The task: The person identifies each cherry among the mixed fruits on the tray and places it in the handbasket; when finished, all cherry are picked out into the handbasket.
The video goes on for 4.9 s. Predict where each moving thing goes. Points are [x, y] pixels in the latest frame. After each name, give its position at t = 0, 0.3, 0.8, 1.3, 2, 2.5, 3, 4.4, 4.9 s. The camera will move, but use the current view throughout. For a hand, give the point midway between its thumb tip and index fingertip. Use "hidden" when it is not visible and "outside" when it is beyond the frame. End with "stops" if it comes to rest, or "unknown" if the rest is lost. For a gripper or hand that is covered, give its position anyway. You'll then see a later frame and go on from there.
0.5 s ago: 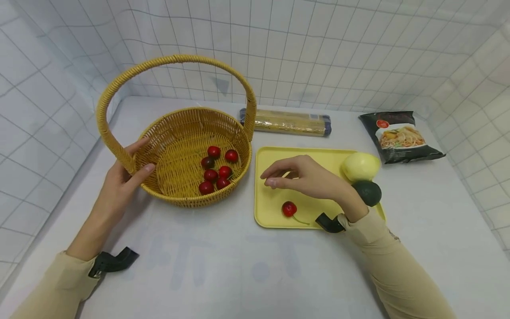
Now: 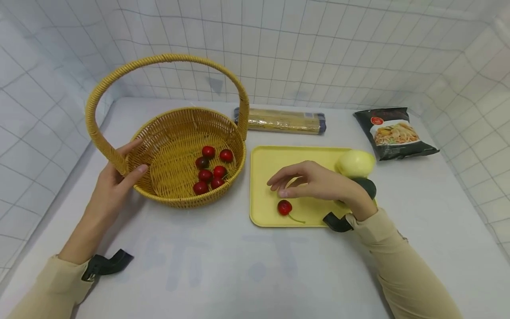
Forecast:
red cherry with green stem: [284, 207] [284, 207] [283, 207] [275, 194] [223, 165] [196, 147] [164, 152] stops
right hand: [267, 191] [272, 203] [273, 208] [264, 197] [215, 164] [186, 146] [195, 132] [242, 164] [282, 171]

